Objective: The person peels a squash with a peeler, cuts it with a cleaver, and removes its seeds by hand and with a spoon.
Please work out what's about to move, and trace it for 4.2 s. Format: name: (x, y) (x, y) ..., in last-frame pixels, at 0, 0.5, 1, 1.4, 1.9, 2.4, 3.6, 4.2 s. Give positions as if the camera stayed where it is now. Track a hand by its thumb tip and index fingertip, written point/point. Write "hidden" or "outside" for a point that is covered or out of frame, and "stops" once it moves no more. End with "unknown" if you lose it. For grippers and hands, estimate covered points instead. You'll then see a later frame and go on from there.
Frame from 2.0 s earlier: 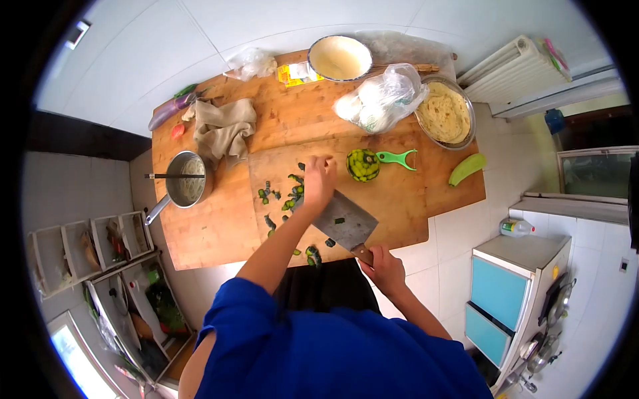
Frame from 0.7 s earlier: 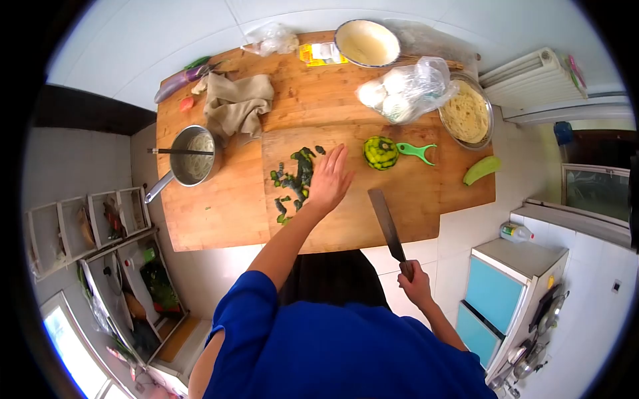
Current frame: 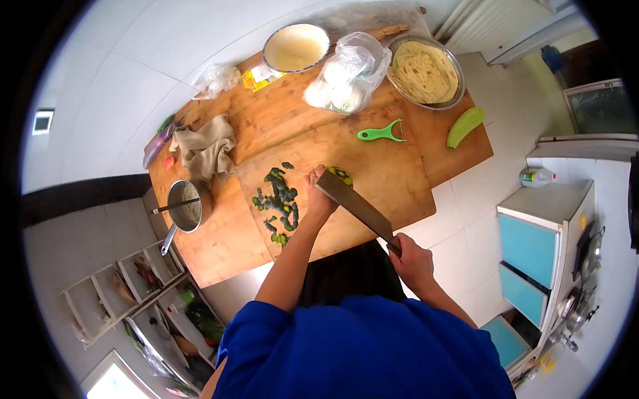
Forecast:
cleaver with wooden handle: (357, 206) (356, 199) (366, 179) (358, 187) (354, 205) (350, 194) (356, 196) (352, 210)
small green squash with yellow flesh: (337, 181) (338, 177) (334, 179) (329, 187) (334, 184) (334, 183) (333, 205) (336, 205)
left hand: (344, 190)/(332, 172) (343, 184)/(334, 170) (349, 193)/(319, 162) (323, 174)/(321, 173) (331, 184)/(323, 170) (334, 174)/(324, 168) (332, 207)/(321, 188) (335, 208)/(320, 193)
right hand: (390, 250)/(399, 238) (391, 244)/(401, 229) (372, 202)/(382, 197) (378, 233)/(387, 231) (380, 250)/(390, 240) (377, 237)/(388, 230) (380, 233)/(384, 230) (378, 244)/(385, 243)

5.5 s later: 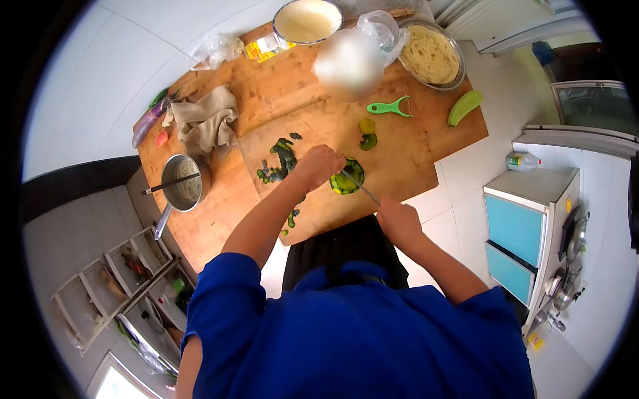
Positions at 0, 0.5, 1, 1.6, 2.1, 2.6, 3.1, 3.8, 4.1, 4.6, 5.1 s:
cleaver with wooden handle: (356, 184) (348, 181) (391, 175) (398, 172) (413, 161) (398, 149) stops
small green squash with yellow flesh: (347, 177) (345, 175) (335, 191) (338, 202) (307, 215) (293, 227) (332, 231) (503, 294) (524, 294) (527, 329) (525, 338)
left hand: (337, 168)/(337, 163) (351, 185)/(328, 166) (343, 205)/(327, 181) (348, 214)/(328, 185) (322, 230)/(296, 199) (310, 243)/(282, 211) (344, 251)/(327, 213) (496, 303)/(508, 284) (517, 302)/(527, 289) (524, 332)/(530, 328) (522, 340)/(527, 337)
right hand: (384, 209)/(387, 208) (372, 212)/(381, 213) (407, 210)/(410, 210) (414, 207)/(414, 204) (419, 197)/(427, 182) (384, 185)/(401, 168) (402, 207)/(413, 193) (433, 313)/(434, 310) (446, 314)/(446, 311) (453, 337)/(451, 335) (473, 353)/(473, 352)

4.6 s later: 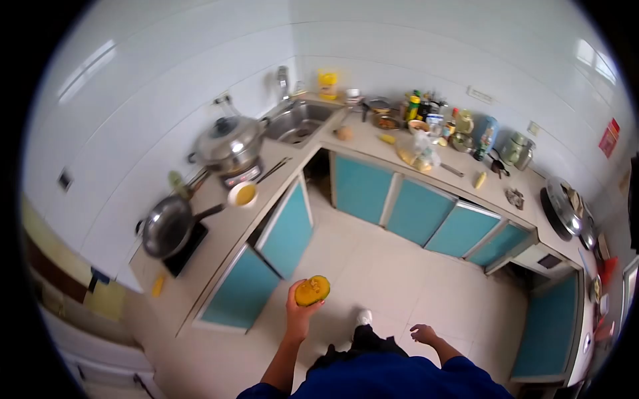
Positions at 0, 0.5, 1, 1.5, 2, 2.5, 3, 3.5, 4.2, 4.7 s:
small green squash with yellow flesh: (313, 290) (331, 196) (339, 140) (359, 122) (369, 122) (366, 123) (355, 134) (328, 210) (325, 351) outside
metal spoon: hidden hidden hidden hidden hidden (441, 87) (388, 101) (408, 123) (288, 337) outside
left hand: (322, 302)/(307, 282) (339, 204)/(328, 190) (346, 145)/(336, 136) (366, 126)/(353, 120) (376, 124)/(363, 120) (374, 125)/(361, 121) (364, 137)/(348, 131) (342, 202)/(315, 213) (339, 353)/(317, 370) outside
right hand: (411, 334)/(410, 331) (413, 231)/(412, 229) (423, 133)/(422, 133) (443, 107)/(443, 107) (438, 108)/(437, 108) (443, 80)/(445, 81) (390, 103)/(386, 101) (426, 83)/(428, 80) (287, 339)/(283, 340) outside

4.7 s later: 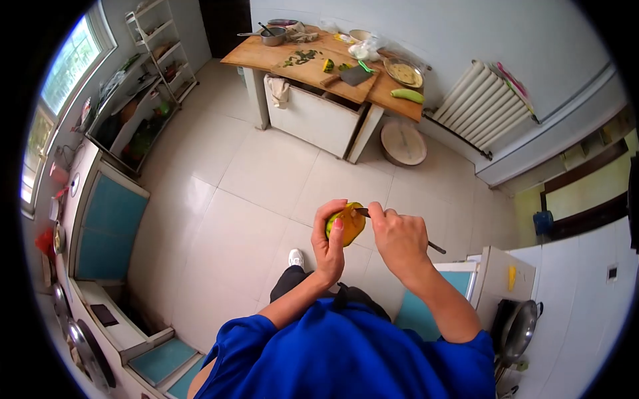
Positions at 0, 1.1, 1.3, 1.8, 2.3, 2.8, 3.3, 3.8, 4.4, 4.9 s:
small green squash with yellow flesh: (346, 224) (324, 64) (319, 53) (305, 30) (317, 26) (322, 33) (325, 32) (319, 26) stops
metal spoon: (384, 222) (329, 64) (323, 52) (316, 38) (325, 30) (332, 25) (339, 20) (330, 18) (319, 15) (319, 20)
left hand: (339, 220)/(345, 208) (315, 58)/(318, 57) (313, 47)/(318, 48) (303, 25)/(307, 29) (309, 21)/(315, 24) (314, 26)/(320, 30) (317, 24)/(324, 28) (314, 19)/(318, 22) (312, 16)/(321, 22) (317, 19)/(324, 26)
right hand: (383, 220)/(382, 217) (333, 64)/(337, 68) (327, 51)/(331, 53) (316, 38)/(320, 42) (327, 29)/(329, 32) (328, 25)/(330, 27) (329, 23)/(332, 24) (325, 20)/(329, 23) (328, 13)/(328, 12) (325, 17)/(325, 17)

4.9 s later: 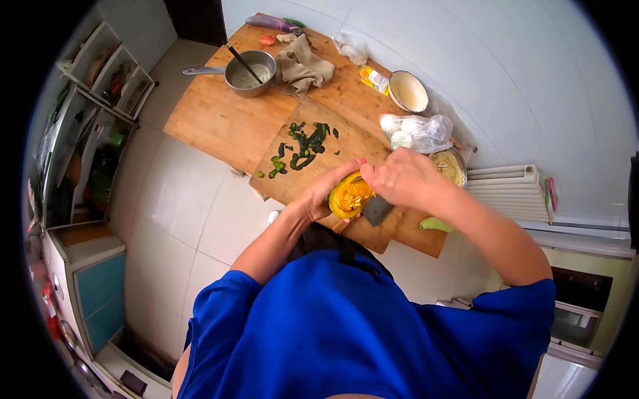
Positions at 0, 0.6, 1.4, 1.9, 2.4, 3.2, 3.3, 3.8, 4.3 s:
small green squash with yellow flesh: (350, 195) (351, 191) (318, 143) (333, 148) (323, 158) (319, 161) (320, 163) (320, 165) (318, 159)
metal spoon: (361, 178) (363, 176) (343, 158) (349, 134) (362, 137) (354, 139) (360, 139) (358, 140) (347, 149)
left hand: (356, 158)/(368, 178) (360, 157)/(367, 172) (306, 124)/(312, 132) (318, 123)/(342, 135) (332, 129)/(342, 145) (325, 126)/(340, 149) (326, 128)/(341, 150) (328, 127)/(340, 151) (325, 128)/(334, 143)
right hand: (379, 175)/(379, 170) (368, 176)/(381, 179) (344, 155)/(347, 164) (360, 138)/(360, 131) (340, 154)/(340, 151) (340, 146)/(339, 142) (341, 150)/(341, 145) (339, 156)/(339, 155) (340, 155)/(337, 153)

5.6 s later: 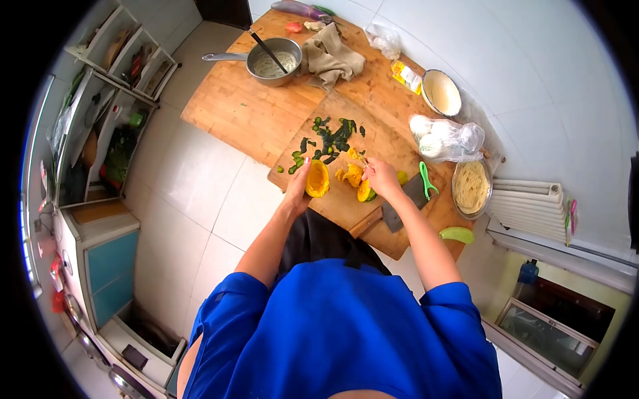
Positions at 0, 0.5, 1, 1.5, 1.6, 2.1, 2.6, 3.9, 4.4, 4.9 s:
metal spoon: (363, 163) (358, 150) (392, 196) (395, 199) (396, 199) (396, 162) (394, 172) (396, 177) stops
clump of orange squash pulp and seeds: (350, 174) (350, 174) (358, 167) (360, 167) (363, 166) (379, 168) (374, 170) (378, 164) (383, 170) (383, 175)
left hand: (305, 158)/(319, 164) (325, 175)/(320, 171) (356, 179)/(362, 170) (356, 178)/(365, 161) (355, 173)/(360, 156) (375, 172)/(376, 164) (372, 173)/(375, 171) (375, 167)/(375, 174) (373, 167)/(377, 175) (379, 174)/(380, 180)
right hand: (368, 169)/(364, 161) (363, 158)/(363, 149) (388, 190)/(382, 190) (389, 190)/(386, 186) (389, 189)/(386, 184) (386, 164)/(383, 162) (389, 164)/(384, 170) (392, 167)/(391, 174) (399, 171)/(388, 176) (392, 169)/(387, 170)

